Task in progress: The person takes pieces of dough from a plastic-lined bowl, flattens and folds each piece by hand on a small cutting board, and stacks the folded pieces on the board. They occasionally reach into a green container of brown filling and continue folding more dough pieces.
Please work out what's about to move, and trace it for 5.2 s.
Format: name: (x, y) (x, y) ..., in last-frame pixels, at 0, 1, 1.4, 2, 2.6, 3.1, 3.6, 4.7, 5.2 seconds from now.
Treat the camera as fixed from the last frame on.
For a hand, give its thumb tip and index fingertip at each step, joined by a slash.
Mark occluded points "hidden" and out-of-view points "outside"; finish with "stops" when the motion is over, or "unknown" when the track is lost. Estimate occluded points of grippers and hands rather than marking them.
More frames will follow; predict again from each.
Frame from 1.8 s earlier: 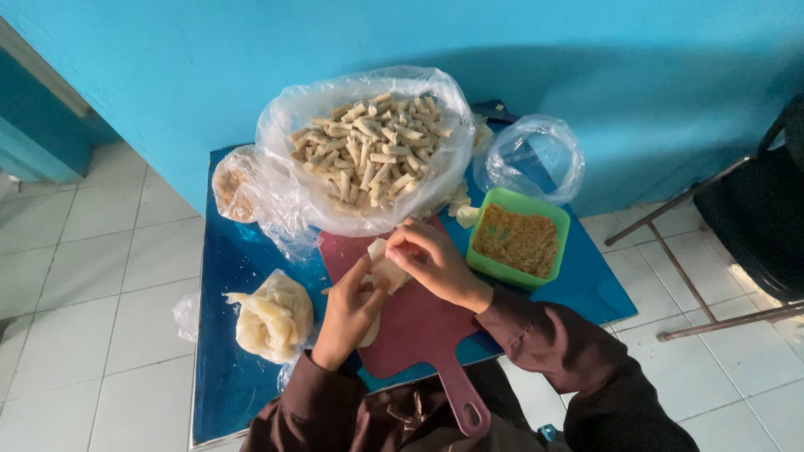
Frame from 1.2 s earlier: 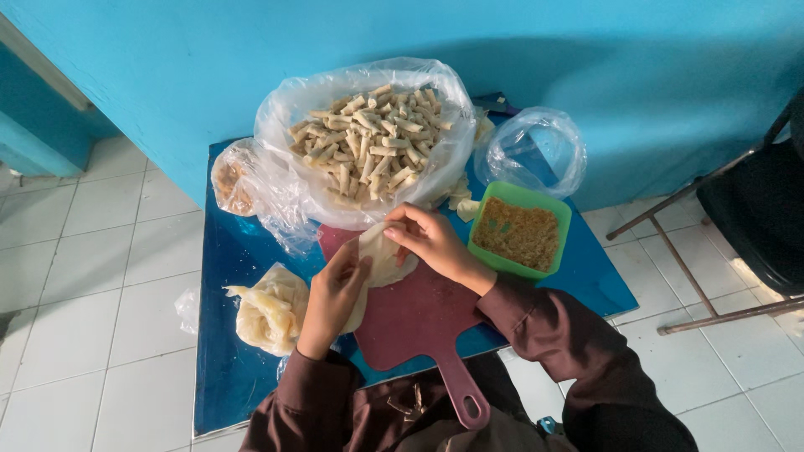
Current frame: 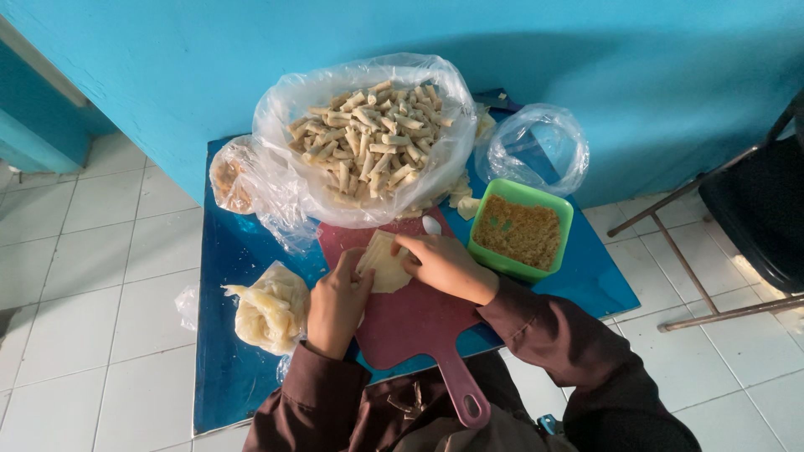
thin pale dough sheets: (381, 265) (382, 267) (384, 272) (366, 271) (381, 267) stops
left hand: (372, 270)/(362, 251) (358, 254)/(366, 242) (363, 264)/(372, 257) (305, 256)/(302, 240) (363, 266)/(366, 255) (376, 280)/(368, 257) (380, 278)/(368, 259) (354, 259)/(364, 247) (367, 262)/(368, 256)
right hand: (404, 264)/(397, 250) (392, 249)/(386, 240) (388, 263)/(378, 253) (407, 243)/(408, 237) (392, 248)/(381, 240) (401, 271)/(387, 238) (401, 268)/(388, 239) (383, 266)/(376, 251) (381, 265)/(383, 253)

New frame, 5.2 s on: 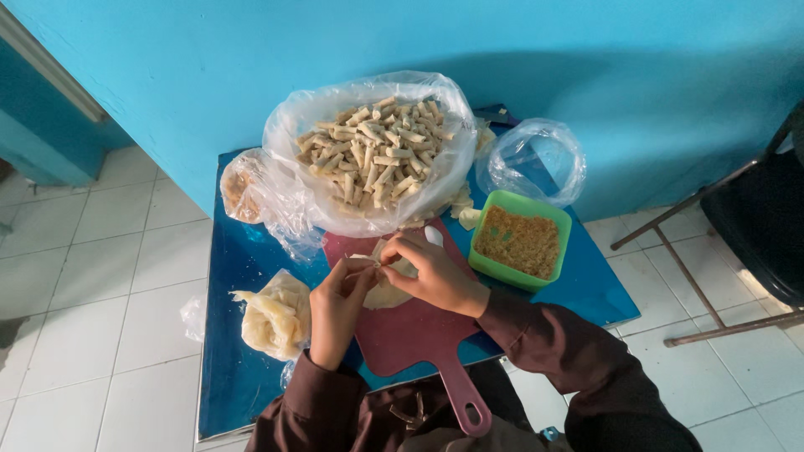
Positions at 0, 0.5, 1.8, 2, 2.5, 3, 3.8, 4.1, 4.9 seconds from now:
thin pale dough sheets: (383, 279) (383, 278) (395, 281) (398, 278) (388, 264) (390, 281) (384, 300) (389, 290) (392, 284)
left hand: (370, 272)/(371, 266) (354, 266)/(362, 261) (387, 272)/(387, 262) (404, 280)/(398, 270) (371, 266)/(368, 260) (384, 299)/(373, 276) (372, 285)/(372, 254) (378, 288)/(375, 260) (386, 295)/(374, 271)
right hand: (384, 274)/(386, 262) (385, 272)/(384, 265) (406, 263)/(406, 261) (405, 256)/(405, 255) (406, 247)/(395, 233) (412, 294)/(392, 254) (393, 291)/(378, 282) (395, 280)/(389, 280) (407, 295)/(407, 274)

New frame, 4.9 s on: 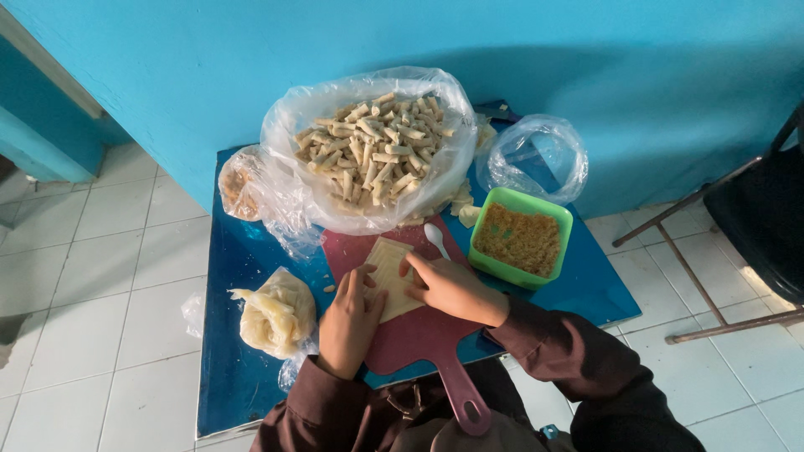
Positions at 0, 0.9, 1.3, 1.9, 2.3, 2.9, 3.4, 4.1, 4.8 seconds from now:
white plastic spoon: (437, 241) (437, 236) (442, 242) (408, 286) (399, 287) (387, 303) stops
small plastic bag of pale yellow paste: (275, 315) (275, 315) (287, 299) (288, 309) stops
left hand: (385, 293)/(374, 268) (288, 333)/(262, 331) (310, 304)/(301, 286) (347, 308)/(342, 293) (344, 305)/(342, 289) (354, 301)/(348, 300) (347, 303)/(354, 287) (354, 307)/(355, 295) (351, 312)/(352, 297)
right hand: (407, 293)/(407, 272) (451, 265)/(452, 250) (465, 267)/(460, 242) (441, 297)/(427, 282) (425, 299)/(418, 291) (417, 309)/(405, 313) (415, 316)/(400, 319) (419, 313)/(405, 311) (421, 313)/(405, 313)

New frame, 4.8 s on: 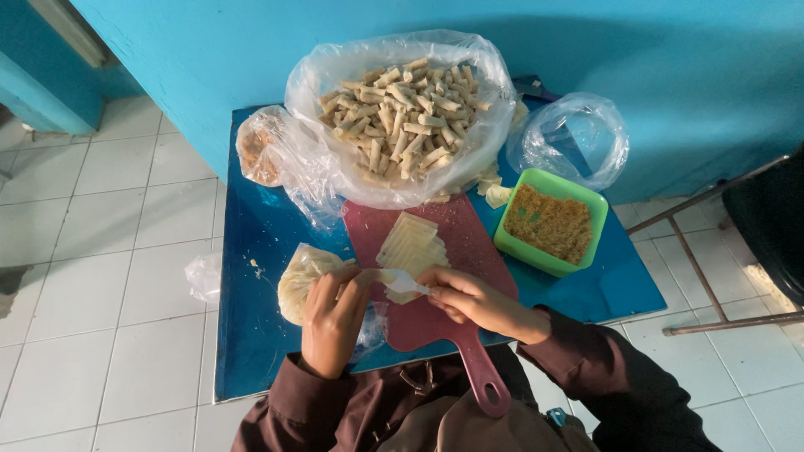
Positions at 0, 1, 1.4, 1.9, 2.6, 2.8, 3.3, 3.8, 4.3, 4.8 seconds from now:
white plastic spoon: (407, 284) (415, 265) (434, 256) (436, 264) (430, 262) (430, 253) (425, 232) (440, 242) (428, 242) (422, 221)
left hand: (366, 287)/(368, 272) (354, 289)/(352, 277) (308, 292)/(262, 267) (425, 313)/(414, 280) (430, 312)/(418, 281) (431, 311)/(419, 281) (430, 307)/(418, 279) (428, 307)/(418, 278) (432, 308)/(421, 272) (434, 306)/(421, 270)
right hand: (434, 292)/(418, 291) (441, 277)/(427, 275) (459, 268)/(448, 254) (471, 278)/(448, 263) (456, 266)/(442, 255) (460, 260)/(440, 247) (464, 245)/(445, 230) (470, 254)/(448, 240) (455, 250)/(435, 232) (453, 233)/(436, 218)

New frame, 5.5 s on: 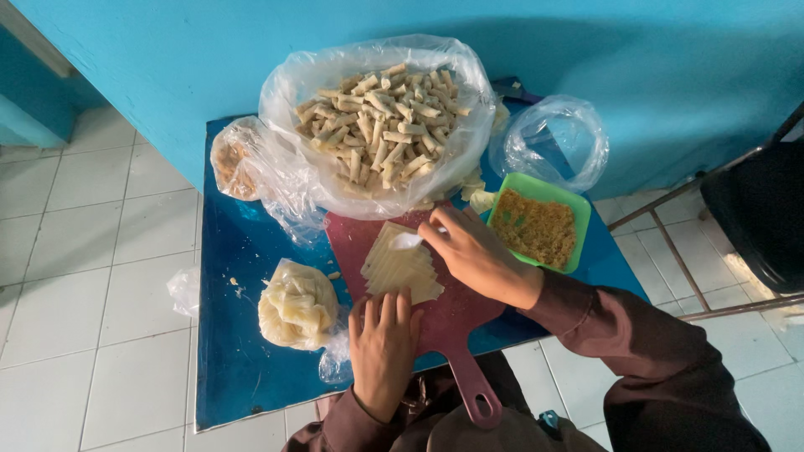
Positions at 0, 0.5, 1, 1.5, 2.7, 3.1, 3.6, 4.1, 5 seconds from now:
white plastic spoon: (411, 240) (399, 226) (397, 231) (403, 219) (402, 234) (413, 229) (413, 242) (408, 238) (416, 263)
right hand: (446, 245)/(426, 232) (428, 233)/(411, 217) (424, 246)/(411, 234) (433, 246)/(419, 224) (439, 260)/(418, 237) (454, 257)/(433, 237) (447, 263)/(429, 245) (444, 257)/(425, 241) (448, 272)/(435, 263)

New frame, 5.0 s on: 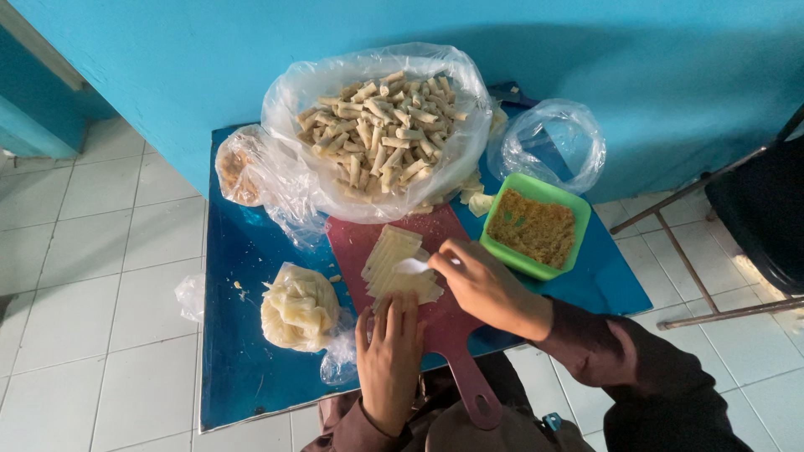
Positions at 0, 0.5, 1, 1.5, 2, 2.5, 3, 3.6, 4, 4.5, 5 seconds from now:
white plastic spoon: (417, 266) (424, 274) (424, 270) (423, 254) (448, 231) (449, 246) stops
left hand: (422, 324)/(410, 290) (421, 325)/(409, 291) (421, 324)/(408, 292) (419, 325)/(408, 291) (417, 324)/(403, 292) (406, 321)/(397, 297) (378, 323)/(378, 292) (385, 309)/(366, 303) (385, 312)/(367, 309) (388, 311)/(368, 303) (397, 310)/(370, 305)
right hand: (450, 275)/(436, 266) (458, 289)/(437, 274) (464, 289)/(438, 268) (457, 282)/(435, 261) (470, 264)/(462, 249) (454, 278)/(470, 274) (544, 234)/(556, 240) (539, 234)/(539, 237) (525, 225)/(528, 222) (405, 301)/(403, 294) (408, 308)/(398, 294)

